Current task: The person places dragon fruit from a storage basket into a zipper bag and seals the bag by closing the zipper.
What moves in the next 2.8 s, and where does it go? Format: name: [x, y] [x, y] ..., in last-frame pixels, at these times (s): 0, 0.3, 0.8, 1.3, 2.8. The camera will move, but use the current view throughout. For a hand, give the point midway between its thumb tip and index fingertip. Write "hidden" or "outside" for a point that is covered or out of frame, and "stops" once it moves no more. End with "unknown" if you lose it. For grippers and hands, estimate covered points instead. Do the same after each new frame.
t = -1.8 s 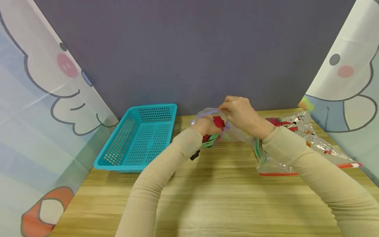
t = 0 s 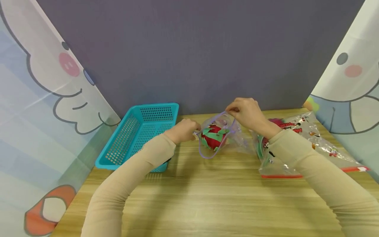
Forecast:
red and green dragon fruit: [214, 137] [214, 137] [225, 133] [224, 133] [221, 129]
clear bag with purple zipper: [225, 135] [228, 135] [231, 132] [228, 131] [224, 116]
left hand: [197, 137] [199, 136] [200, 120] [200, 120] [190, 99]
right hand: [228, 111] [232, 112] [242, 111] [250, 129] [260, 91]

